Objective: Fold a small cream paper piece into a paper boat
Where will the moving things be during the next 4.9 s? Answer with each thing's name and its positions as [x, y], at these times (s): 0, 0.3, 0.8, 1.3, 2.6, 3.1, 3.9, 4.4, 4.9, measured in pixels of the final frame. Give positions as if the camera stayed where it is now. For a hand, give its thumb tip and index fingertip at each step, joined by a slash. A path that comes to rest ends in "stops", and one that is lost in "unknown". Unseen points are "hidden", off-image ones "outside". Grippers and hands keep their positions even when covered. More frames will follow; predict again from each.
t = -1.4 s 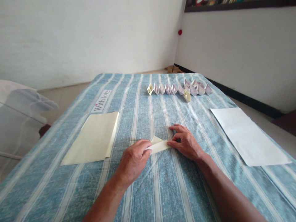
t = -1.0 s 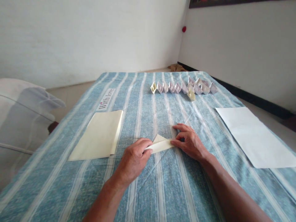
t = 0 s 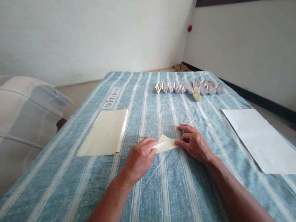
left hand: [153, 148]/[159, 148] [153, 147]/[158, 147] [153, 147]/[158, 147] [153, 147]/[158, 147] [153, 148]/[158, 147] [152, 148]/[158, 148] [152, 148]/[159, 145] [158, 148]/[162, 151] [162, 151]/[169, 151]

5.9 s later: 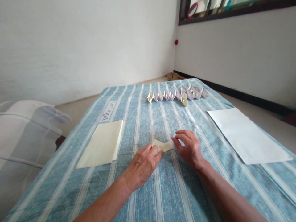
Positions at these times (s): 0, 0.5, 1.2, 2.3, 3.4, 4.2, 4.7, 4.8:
small folded cream paper: [161, 147] [160, 146] [158, 148] [156, 150] stops
left hand: [157, 157]/[162, 156] [158, 158]/[161, 157] [152, 162]/[155, 161] [137, 167]/[145, 161] [145, 169]/[153, 161] [145, 169]/[151, 161] stops
right hand: [173, 139]/[173, 143] [164, 158]/[162, 164] [159, 162]/[161, 167] [168, 154]/[168, 158] [152, 168]/[150, 167] [164, 157]/[164, 156] [171, 154]/[171, 155] [172, 153]/[172, 155]

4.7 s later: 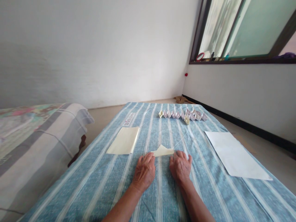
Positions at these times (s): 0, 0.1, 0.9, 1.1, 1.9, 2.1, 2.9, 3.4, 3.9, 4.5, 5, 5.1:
small folded cream paper: [162, 151] [162, 151] [163, 150] [164, 150] [162, 144] [161, 144] [163, 142] [164, 141] [165, 140] [164, 141] [162, 139] [162, 139]
left hand: [151, 163]/[156, 158] [151, 163]/[156, 158] [153, 159]/[157, 155] [155, 154]/[159, 150] [156, 143]/[157, 138] [156, 142]/[157, 138] [161, 144]/[163, 144] [161, 144]/[164, 144] [162, 144]/[164, 144] [165, 140]/[166, 139] stops
right hand: [173, 156]/[172, 158] [173, 156]/[173, 158] [173, 157]/[173, 156] [173, 156]/[173, 152] [163, 150]/[164, 149] [164, 150]/[164, 149] [165, 146]/[164, 146] [166, 145]/[164, 147] [168, 144]/[166, 148] [167, 144]/[164, 146] stops

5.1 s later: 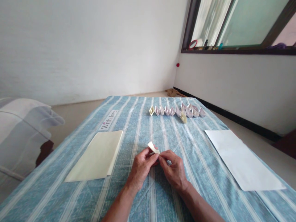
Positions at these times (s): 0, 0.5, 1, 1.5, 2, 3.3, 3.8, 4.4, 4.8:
right hand: [160, 157]/[156, 159] [160, 157]/[157, 159] [161, 157]/[159, 160] [161, 157]/[158, 161] [161, 159]/[159, 160] [159, 162]/[157, 161] [159, 162]/[158, 162] [159, 161]/[157, 163] [164, 160]/[161, 166]

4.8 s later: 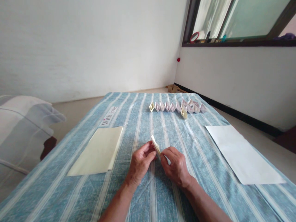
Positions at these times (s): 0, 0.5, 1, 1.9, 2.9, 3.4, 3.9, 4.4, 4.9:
small folded cream paper: [157, 147] [156, 146] [153, 147] [155, 148] [155, 151] [156, 152] [156, 153] [155, 153] [159, 155]
left hand: [159, 151]/[158, 141] [161, 151]/[160, 146] [158, 151]/[158, 159] [157, 153]/[156, 163] [159, 151]/[160, 151] [161, 153]/[158, 141] [160, 156]/[159, 142] [160, 156]/[159, 145] [158, 154]/[159, 144]
right hand: [163, 155]/[160, 161] [164, 155]/[161, 161] [160, 158]/[159, 165] [165, 152]/[163, 161] [164, 152]/[163, 161] [165, 153]/[164, 162] [165, 154]/[163, 162] [165, 154]/[162, 158] [169, 156]/[162, 153]

